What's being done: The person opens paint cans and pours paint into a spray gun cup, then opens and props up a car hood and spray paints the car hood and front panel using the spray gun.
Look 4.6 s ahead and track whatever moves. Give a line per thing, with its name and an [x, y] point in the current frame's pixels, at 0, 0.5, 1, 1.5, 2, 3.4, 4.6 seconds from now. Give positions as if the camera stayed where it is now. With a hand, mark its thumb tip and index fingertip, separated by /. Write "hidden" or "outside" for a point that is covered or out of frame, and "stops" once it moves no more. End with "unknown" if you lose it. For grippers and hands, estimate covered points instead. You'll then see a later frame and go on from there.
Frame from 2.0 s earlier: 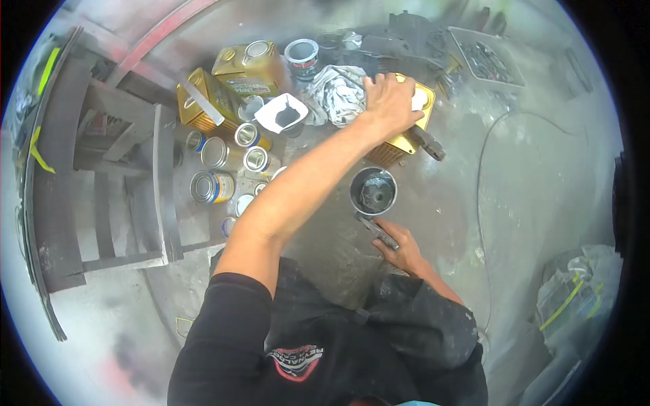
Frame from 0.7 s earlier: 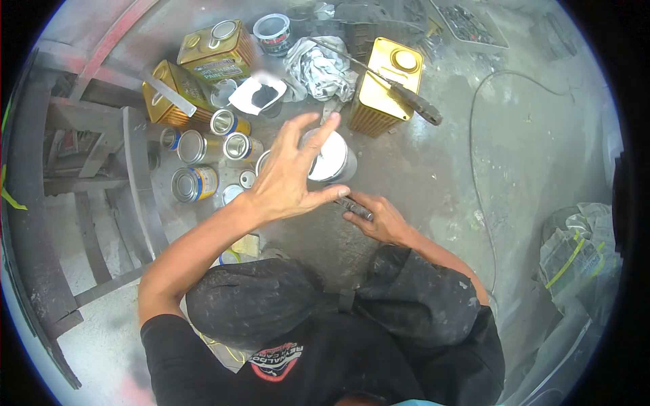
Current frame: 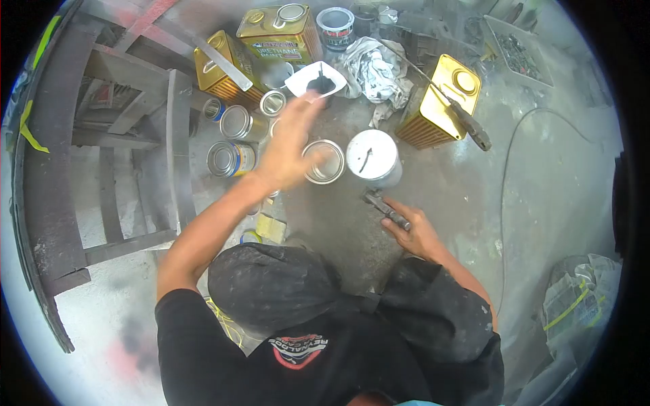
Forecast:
metal spray gun with cup: [379, 189] [397, 190] [394, 196] [398, 197] [408, 199] [593, 320] hidden
white spray gun cup lid: [372, 154] [394, 154] [388, 162] [395, 166] [413, 169] hidden hidden
small metal can lid: [222, 158] [224, 152] [288, 129] [288, 129] [288, 129] hidden hidden
left hand: [326, 146]/[315, 103] [237, 153]/[227, 142] [292, 139]/[286, 125] [310, 94]/[303, 87] [327, 184]/[336, 143] [288, 252]/[271, 214] unknown
right hand: [383, 222]/[386, 200] [399, 220]/[403, 201] [397, 226]/[401, 206] [401, 228]/[407, 206] [407, 229]/[413, 204] unknown

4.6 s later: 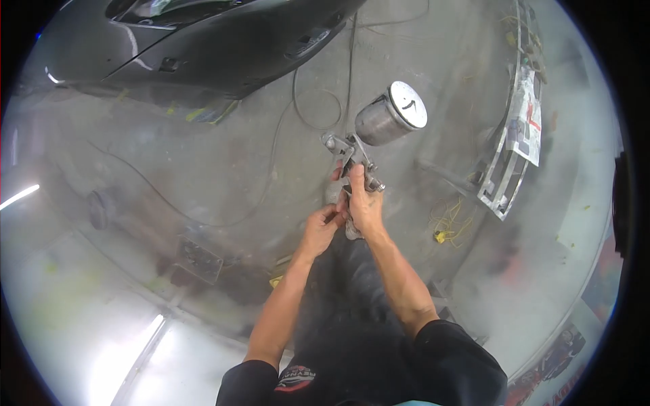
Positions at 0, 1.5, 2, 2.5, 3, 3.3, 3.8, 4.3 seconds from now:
metal spray gun with cup: [364, 142] [293, 126] [371, 132] [180, 128] [309, 106] [129, 119] [276, 85] [364, 40]
white spray gun cup lid: [408, 105] [346, 85] [438, 103] [211, 59] [381, 38] [137, 38] outside outside
left hand: [345, 211]/[347, 210] [271, 271]/[267, 256] [264, 272]/[261, 256] [259, 276]/[256, 261] [256, 271]/[252, 255] [254, 263]/[252, 246] [252, 265]/[249, 247] [263, 272]/[257, 257]
right hand: [357, 162]/[339, 165] [271, 151]/[274, 158] [346, 141]/[335, 148] [172, 162]/[182, 167] [275, 124]/[281, 135] [121, 158]/[136, 158] [238, 114]/[257, 115] [356, 56]/[344, 80]

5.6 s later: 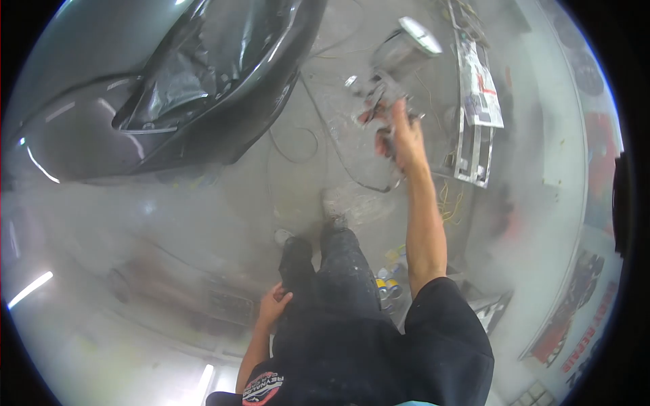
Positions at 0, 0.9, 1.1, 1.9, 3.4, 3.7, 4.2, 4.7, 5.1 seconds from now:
metal spray gun with cup: [389, 83] [365, 110] [350, 124] [349, 223] [482, 169] stops
white spray gun cup lid: [420, 36] [397, 80] [376, 90] [358, 193] [505, 174] stops
left hand: [291, 295]/[280, 283] [281, 301]/[267, 289] [276, 301]/[262, 288] [272, 303]/[278, 307] [327, 260]/[320, 263] [337, 255]/[333, 254] [325, 237]/[325, 237] [317, 219]/[317, 222] [325, 206]/[325, 211]
right hand: [399, 95]/[374, 104] [354, 124]/[346, 132] [344, 139]/[339, 151] [342, 245]/[345, 233] [482, 160]/[473, 168] [479, 165]/[476, 171] [471, 186]/[472, 200] [409, 217]/[406, 224] [429, 173]/[424, 175]

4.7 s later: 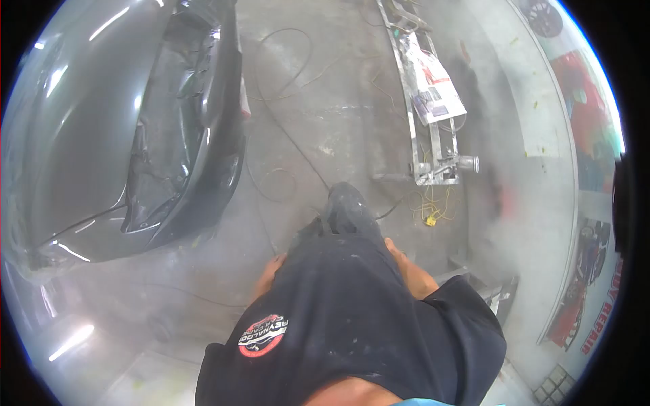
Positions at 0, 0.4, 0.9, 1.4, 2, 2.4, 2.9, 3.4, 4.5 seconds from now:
left hand: [283, 260]/[286, 261] [287, 249]/[290, 252] [308, 170]/[307, 178] [320, 84]/[320, 98] [299, 12]/[309, 30] [296, 18]/[311, 30] outside/[314, 2] outside/[313, 1] outside
right hand: [375, 237]/[375, 243] [382, 194]/[380, 196] [403, 114]/[404, 122] [374, 61]/[377, 68] [361, 20]/[370, 26] outside outside outside outside

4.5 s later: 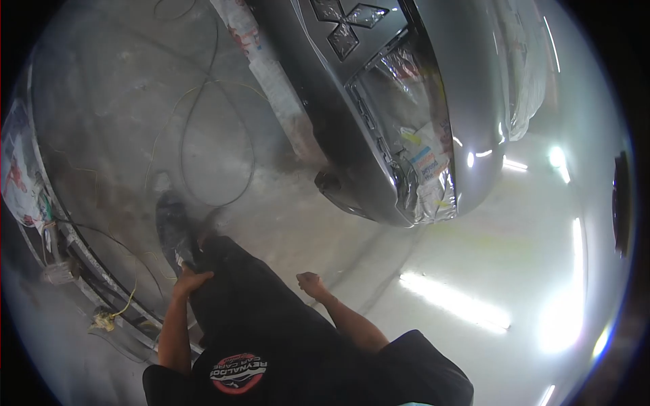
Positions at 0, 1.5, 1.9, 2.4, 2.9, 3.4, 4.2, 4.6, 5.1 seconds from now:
left hand: [211, 274]/[184, 261] [163, 245]/[156, 232] [131, 201]/[133, 203] [202, 262]/[177, 244] [193, 265]/[176, 250] [173, 250]/[157, 242] [94, 77]/[92, 84] [92, 94]/[99, 93] [109, 122]/[118, 115]
right hand: [296, 275]/[298, 281] [258, 247]/[264, 257] [254, 231]/[257, 242] [280, 252]/[286, 256] [275, 251]/[278, 253] [269, 244]/[269, 250] [198, 209]/[192, 223] [199, 185]/[193, 198] [229, 198]/[227, 207]

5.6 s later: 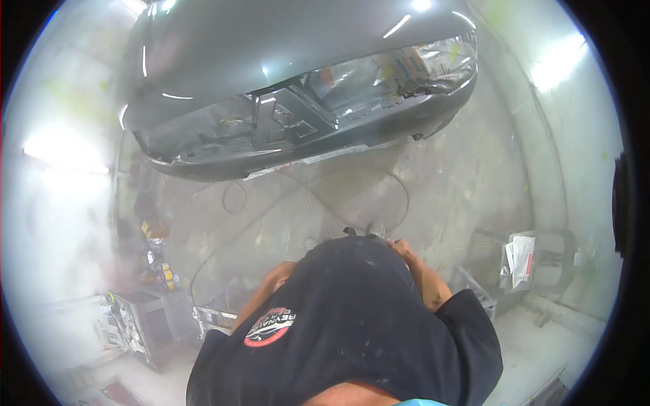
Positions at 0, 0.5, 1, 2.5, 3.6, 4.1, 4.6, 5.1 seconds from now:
dark gray car hood: [279, 36] [279, 36] [279, 36] [257, 33] [269, 39] [266, 38] [266, 44] [270, 49]
left hand: [299, 262]/[298, 264] [211, 177]/[232, 170] [206, 124]/[231, 108] [217, 85]/[234, 80] [214, 84]/[236, 73] [215, 79]/[242, 72] [229, 91]/[240, 87] [224, 103]/[226, 103]
right hand: [388, 239]/[392, 248] [376, 159]/[367, 156] [346, 98]/[340, 94] [320, 69]/[316, 63] [332, 68]/[302, 70] [339, 73]/[308, 79] [336, 65]/[309, 67] [300, 104]/[291, 105]

